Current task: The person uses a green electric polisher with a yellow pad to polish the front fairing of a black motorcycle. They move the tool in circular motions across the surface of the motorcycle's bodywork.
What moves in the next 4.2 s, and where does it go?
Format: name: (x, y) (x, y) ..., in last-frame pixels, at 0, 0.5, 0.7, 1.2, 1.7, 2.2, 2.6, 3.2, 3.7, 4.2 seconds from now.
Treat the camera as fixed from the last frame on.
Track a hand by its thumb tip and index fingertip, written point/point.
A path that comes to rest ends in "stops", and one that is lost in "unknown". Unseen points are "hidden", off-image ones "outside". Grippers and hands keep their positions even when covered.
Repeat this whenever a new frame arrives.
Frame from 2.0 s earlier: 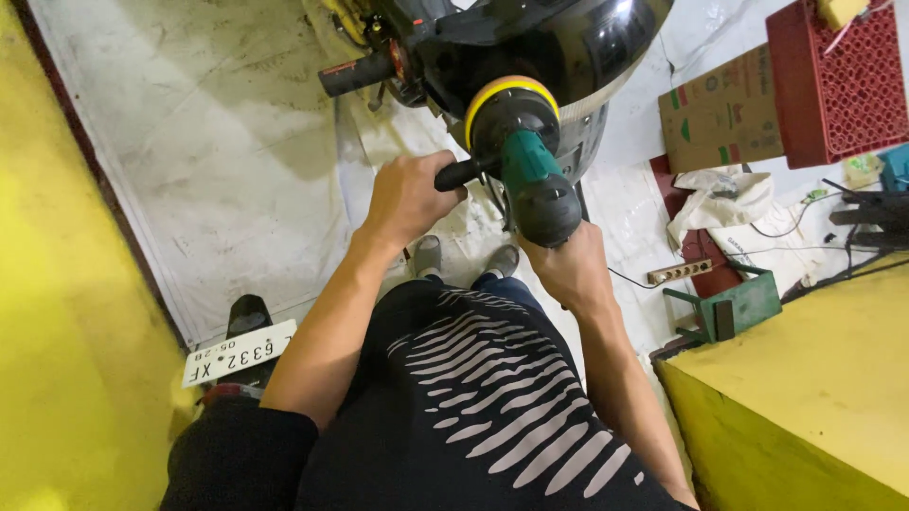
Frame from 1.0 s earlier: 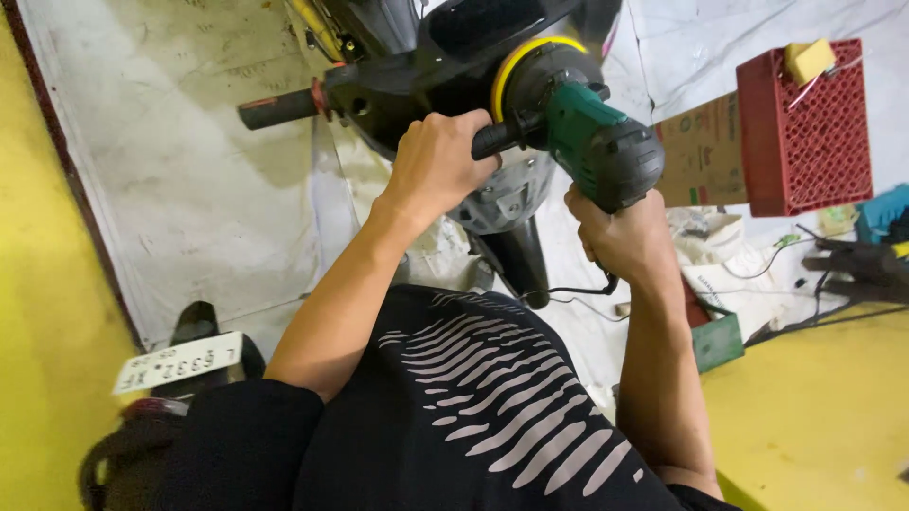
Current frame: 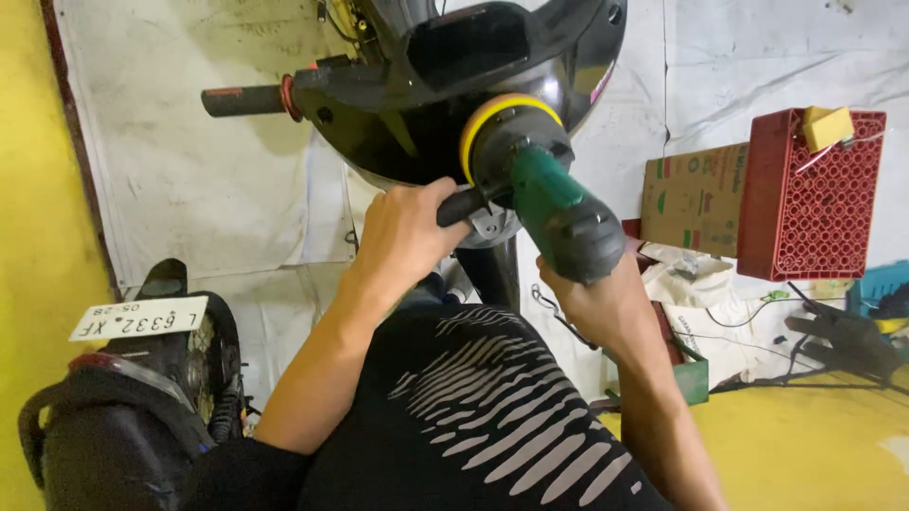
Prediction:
green electric polisher with yellow pad: (538, 185) (534, 197) (528, 166) (559, 199) (568, 235) (611, 249) (615, 293) (623, 251) (640, 222) (655, 200)
left hand: (457, 224)/(452, 206) (454, 231)/(448, 209) (447, 211)/(444, 185) (483, 244)/(474, 222) (514, 292)/(492, 276) (542, 304)/(529, 293) (550, 336)/(536, 328) (542, 295)/(535, 287) (550, 261)/(545, 245) (564, 242)/(557, 236)
right hand: (549, 257)/(551, 240) (535, 274)/(543, 256) (532, 253)/(539, 233) (566, 272)/(593, 296) (598, 313)/(632, 334) (643, 326)/(662, 337) (640, 355)/(684, 391) (649, 328)/(688, 375) (661, 308)/(693, 354) (676, 275)/(674, 268)

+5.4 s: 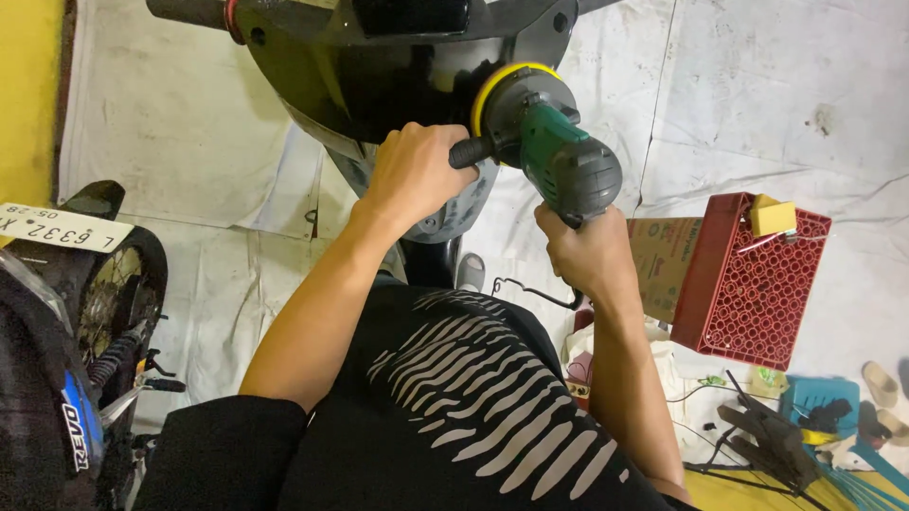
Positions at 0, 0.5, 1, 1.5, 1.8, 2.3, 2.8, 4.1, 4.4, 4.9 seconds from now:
green electric polisher with yellow pad: (545, 139) (516, 160) (517, 171) (545, 153) (567, 133) (591, 93) (605, 64) (562, 162) (585, 134) (619, 73)
left hand: (466, 153)/(459, 163) (446, 194)/(437, 188) (450, 200)/(440, 197) (472, 174)/(466, 174) (485, 149)/(482, 145) (498, 120)/(497, 118) (512, 97)/(508, 91) (484, 177)/(480, 176) (499, 150)/(491, 151) (533, 96)/(523, 97)
right hand: (538, 220)/(548, 266) (518, 236)/(532, 277) (517, 244)/(533, 286) (542, 230)/(553, 273) (558, 211)/(568, 257) (577, 175)/(586, 223) (601, 146)/(598, 151) (555, 237)/(560, 276) (573, 209)/(576, 244) (610, 152)/(611, 160)

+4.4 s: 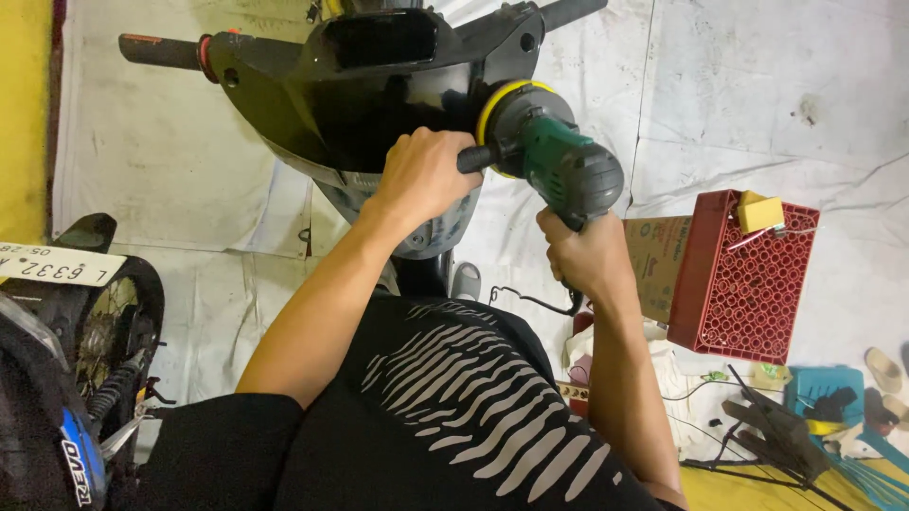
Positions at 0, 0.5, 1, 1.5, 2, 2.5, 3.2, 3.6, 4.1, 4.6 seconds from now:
green electric polisher with yellow pad: (548, 149) (577, 89) (578, 103) (559, 154) (565, 137) (581, 80) (600, 58) (604, 58) (609, 81) (600, 101)
left hand: (468, 169)/(461, 170) (498, 114)/(488, 116) (496, 127)/(492, 123) (478, 164)/(467, 178) (481, 155)/(473, 163) (492, 114)/(488, 112) (508, 84)/(503, 85) (516, 83)/(509, 81) (516, 100)/(512, 102) (511, 124)/(510, 115)
right hand: (541, 222)/(547, 256) (574, 164)/(577, 172) (575, 175)/(578, 182) (553, 229)/(556, 257) (559, 214)/(562, 244) (583, 155)/(586, 161) (597, 128)/(599, 144) (601, 128)/(602, 143) (602, 149)/(600, 161) (595, 168)/(594, 176)

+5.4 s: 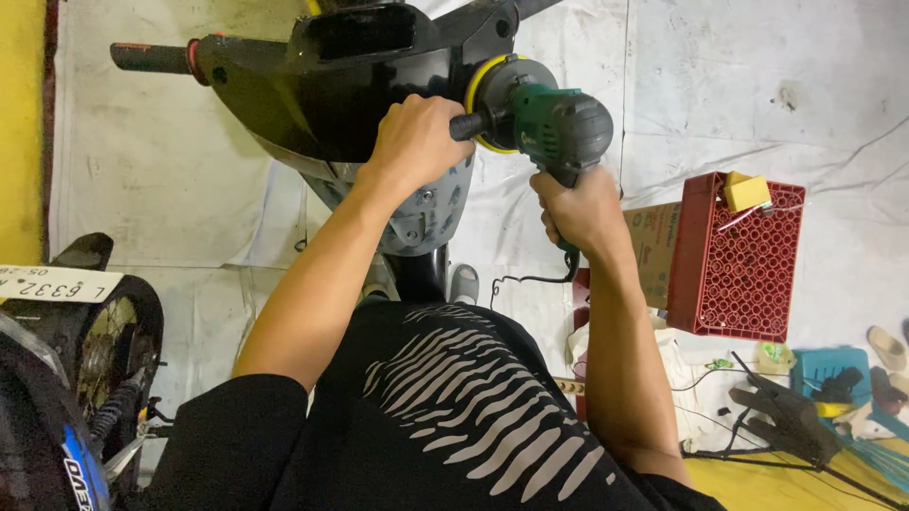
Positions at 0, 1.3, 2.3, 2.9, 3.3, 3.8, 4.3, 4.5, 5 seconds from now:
green electric polisher with yellow pad: (538, 116) (474, 98) (429, 204) (405, 242) (367, 216) (359, 191) (380, 186) (395, 192) (404, 149)
left hand: (456, 135)/(449, 147) (399, 136)/(396, 126) (368, 240)/(365, 238) (349, 277)/(342, 267) (297, 245)/(288, 229) (272, 197)/(276, 176) (295, 191)/(299, 170) (310, 194)/(317, 172) (326, 146)/(333, 125)
right hand: (541, 183)/(542, 200) (488, 167)/(491, 173) (442, 279)/(458, 315) (395, 323)/(416, 362) (351, 298)/(362, 282) (319, 275)/(330, 267) (352, 269)/(355, 267) (375, 270)/(374, 269) (359, 228)/(344, 255)

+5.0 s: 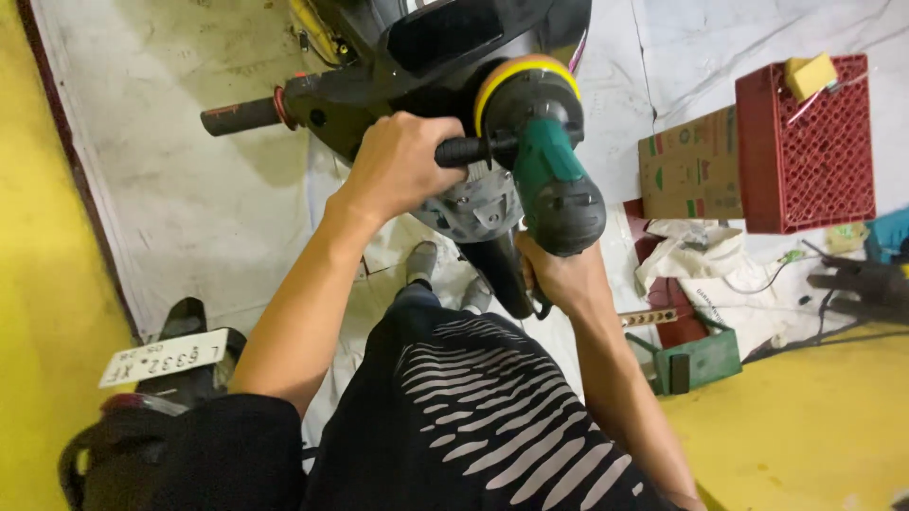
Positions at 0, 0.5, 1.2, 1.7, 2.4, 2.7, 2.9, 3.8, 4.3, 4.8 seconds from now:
green electric polisher with yellow pad: (544, 153) (511, 125) (504, 165) (453, 131) (425, 132) (429, 186) (437, 181) (370, 155) (365, 126) (476, 143)
left hand: (458, 172)/(456, 149) (429, 142)/(427, 122) (426, 190)/(423, 171) (382, 178)/(377, 161) (360, 187)/(352, 177) (371, 230)/(367, 220) (377, 224)/(373, 213) (316, 212)/(312, 208) (309, 193)/(304, 184) (403, 179)/(396, 171)
right hand: (520, 243)/(519, 273) (479, 211)/(477, 248) (472, 210)/(474, 238) (451, 213)/(458, 238) (417, 213)/(443, 255) (433, 261)/(452, 289) (436, 260)/(451, 286) (385, 236)/(392, 240) (376, 214)/(397, 220) (471, 221)/(471, 220)

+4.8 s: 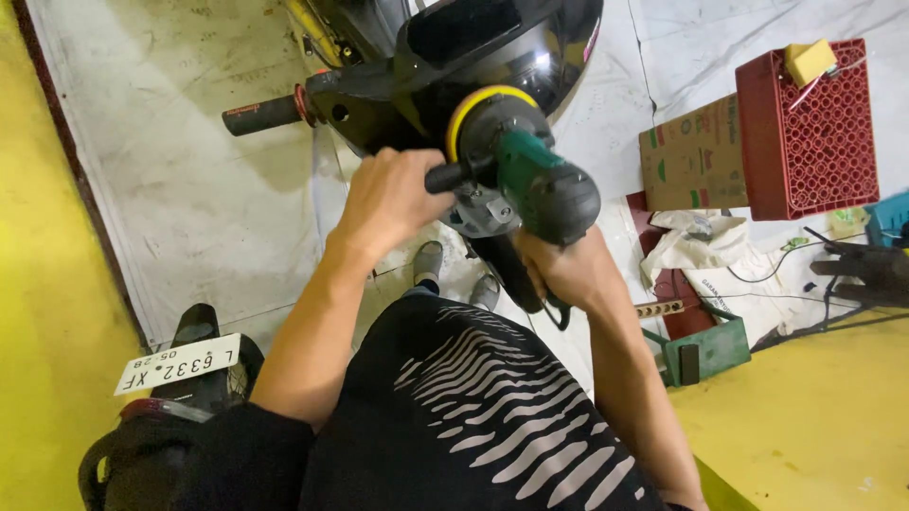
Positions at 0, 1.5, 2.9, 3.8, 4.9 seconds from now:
green electric polisher with yellow pad: (521, 162) (560, 128) (542, 170) (554, 137) (587, 135)
left hand: (445, 199)/(437, 191) (473, 170)/(467, 153) (461, 201)/(455, 199) (469, 177)/(461, 167) (496, 169)/(488, 170)
right hand: (520, 242)/(519, 240) (555, 214)/(558, 237) (539, 253)/(542, 277) (559, 219)/(566, 247) (588, 210)/(594, 237)

